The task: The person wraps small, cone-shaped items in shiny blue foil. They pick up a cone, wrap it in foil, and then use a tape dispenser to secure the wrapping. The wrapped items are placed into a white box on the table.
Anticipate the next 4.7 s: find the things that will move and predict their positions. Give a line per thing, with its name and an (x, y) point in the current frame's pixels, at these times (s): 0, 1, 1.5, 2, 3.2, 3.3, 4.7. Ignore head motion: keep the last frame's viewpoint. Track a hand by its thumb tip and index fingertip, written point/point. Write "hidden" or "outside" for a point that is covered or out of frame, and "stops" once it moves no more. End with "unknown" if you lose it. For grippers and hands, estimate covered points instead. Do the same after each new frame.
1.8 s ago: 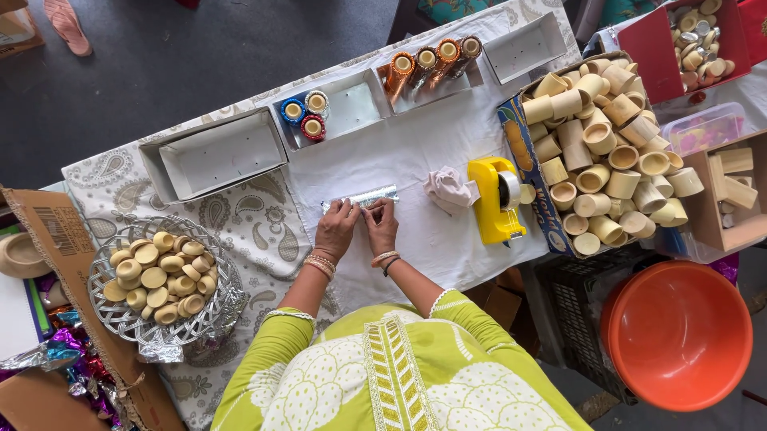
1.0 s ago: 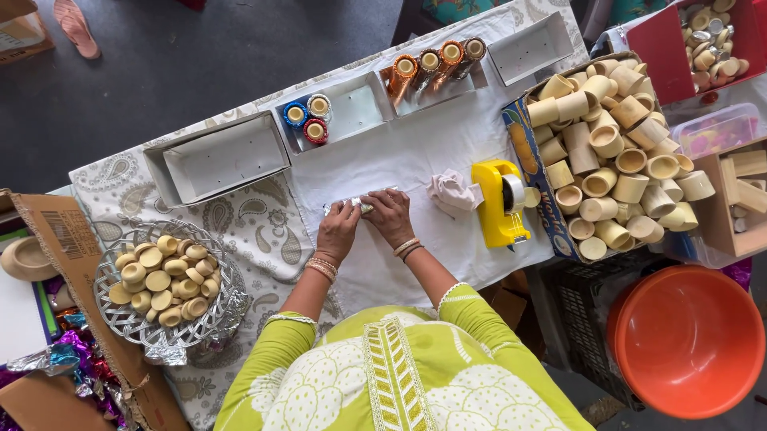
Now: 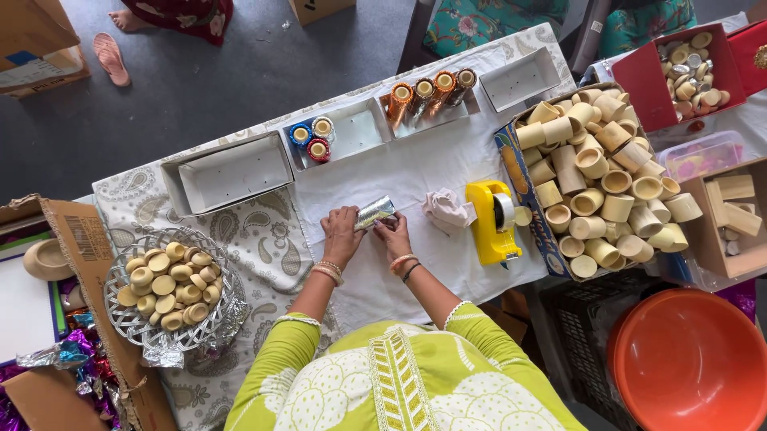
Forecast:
foil-wrapped cylinder: (369, 213) (350, 216) stops
left hand: (364, 231)/(359, 209) (347, 215)/(344, 204) (340, 214)/(340, 202) (346, 222)/(326, 198) (352, 215)/(343, 196) (350, 213)/(343, 197) (345, 219)/(340, 215)
right hand: (378, 222)/(388, 209) (354, 217)/(355, 206) (353, 219)/(348, 213) (358, 207)/(351, 195) (352, 204)/(357, 201) (354, 203)/(357, 200) (353, 213)/(349, 198)

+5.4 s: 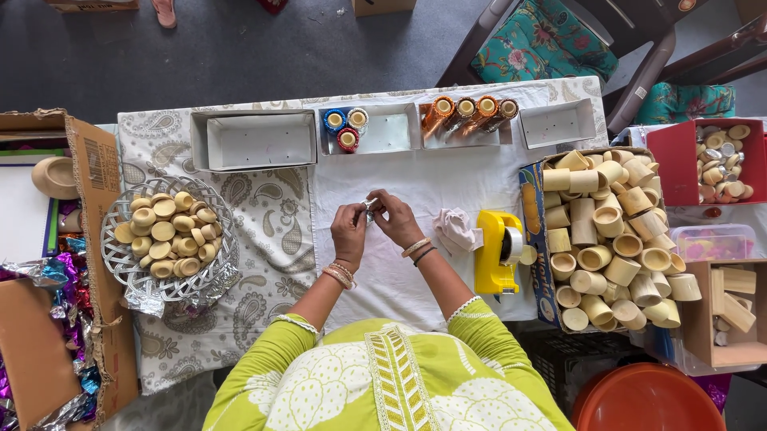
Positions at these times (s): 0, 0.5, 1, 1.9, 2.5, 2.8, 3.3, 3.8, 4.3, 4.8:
foil-wrapped cylinder: (369, 208) (370, 213) (364, 215) (371, 213) (374, 213) (381, 205) (385, 205) (383, 204) (382, 205) (381, 209)
left hand: (364, 212)/(362, 207) (365, 219)/(367, 212) (364, 219)/(364, 204) (365, 227)/(370, 205) (362, 222)/(374, 208) (369, 214)/(381, 201) (378, 212)/(388, 201) (378, 212)/(386, 200) (373, 215)/(382, 203) (372, 219)/(380, 208)
right hand: (374, 212)/(371, 197) (373, 214)/(366, 203) (371, 214)/(372, 209) (384, 225)/(372, 210) (474, 253)/(476, 243) (542, 283)/(540, 280) (530, 276)/(529, 277) (534, 285)/(536, 284) (519, 291)/(521, 290) (432, 257)/(435, 256)

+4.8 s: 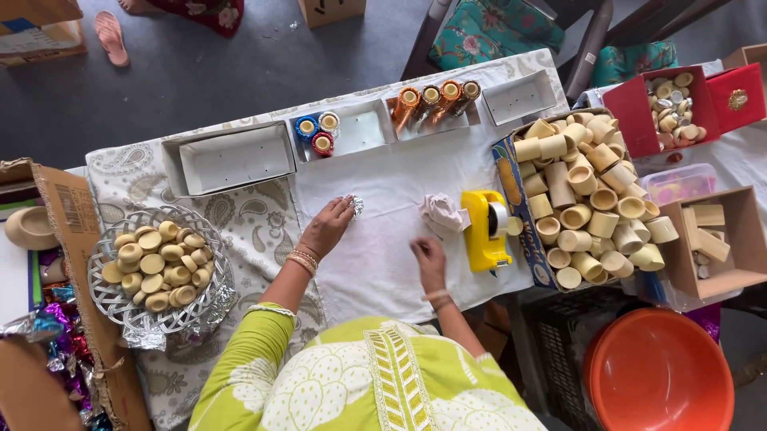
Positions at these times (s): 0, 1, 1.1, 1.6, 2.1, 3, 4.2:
left hand: (347, 217)/(354, 205) (344, 218)/(352, 209) (345, 218)/(351, 209) (350, 220)/(350, 197) (356, 221)/(349, 186) (328, 218)/(325, 207) (345, 195)/(347, 181)
right hand: (412, 245)/(415, 243) (351, 204)/(362, 191) (352, 204)/(364, 193) (354, 202)/(363, 198) (370, 201)/(360, 207) (349, 217)/(356, 192) (359, 209)/(353, 190)

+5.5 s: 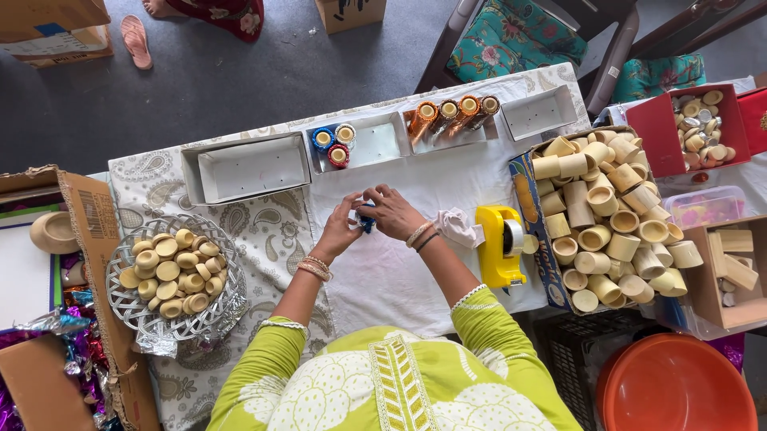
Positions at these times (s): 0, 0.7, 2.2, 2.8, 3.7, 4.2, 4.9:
left hand: (364, 227)/(362, 193) (364, 224)/(366, 196) (372, 222)/(371, 208) (366, 220)/(368, 209) (373, 227)/(370, 204) (371, 225)/(368, 212) (368, 230)/(368, 210)
right hand: (376, 219)/(362, 212) (372, 218)/(366, 207) (382, 217)/(378, 205) (379, 206)/(374, 200) (377, 222)/(375, 213) stops

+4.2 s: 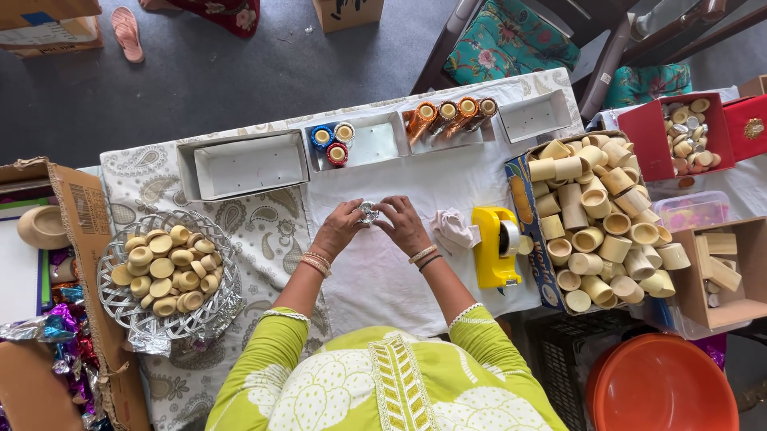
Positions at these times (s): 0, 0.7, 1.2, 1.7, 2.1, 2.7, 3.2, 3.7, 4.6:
left hand: (366, 225)/(364, 213) (363, 230)/(364, 211) (358, 222)/(361, 209) (364, 225)/(365, 208) (362, 221)/(364, 212) (360, 219)/(366, 214) (361, 221)/(361, 205) (365, 204)/(361, 204) (358, 216)/(366, 214)
right hand: (375, 222)/(374, 209) (377, 225)/(374, 213) (373, 222)/(370, 213) (375, 222)/(371, 214) (375, 222)/(374, 215) (373, 226)/(372, 213) (377, 216)/(378, 204) (372, 202)/(374, 200) (372, 203)/(373, 198)

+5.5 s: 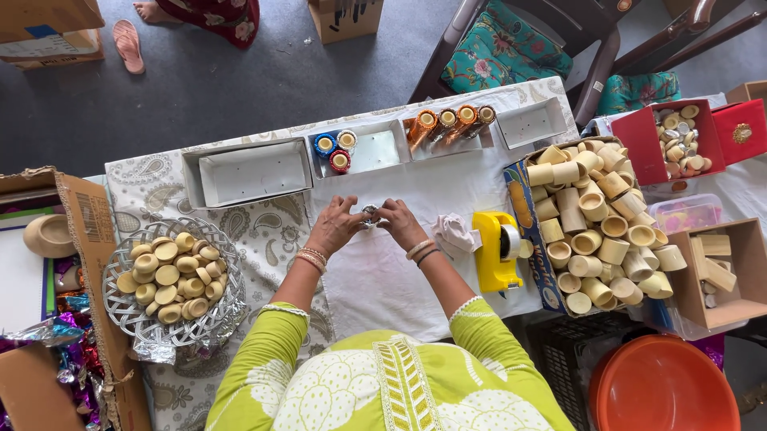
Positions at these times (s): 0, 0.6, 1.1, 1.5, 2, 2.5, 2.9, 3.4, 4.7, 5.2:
left hand: (362, 226)/(370, 215) (360, 223)/(365, 216) (360, 224)/(364, 218) (360, 223)/(363, 216) (359, 224)/(365, 210) (360, 225)/(370, 212) (367, 230)/(373, 211) (366, 226)/(369, 213) (353, 222)/(354, 210) (356, 226)/(359, 215)
right hand: (379, 226)/(374, 217) (378, 225)/(374, 216) (371, 227)/(371, 219) (387, 230)/(376, 212) (460, 264)/(459, 254) (519, 274)/(522, 267) (513, 270)/(512, 267) (421, 231)/(418, 222) (377, 206)/(374, 199) (365, 226)/(364, 217)

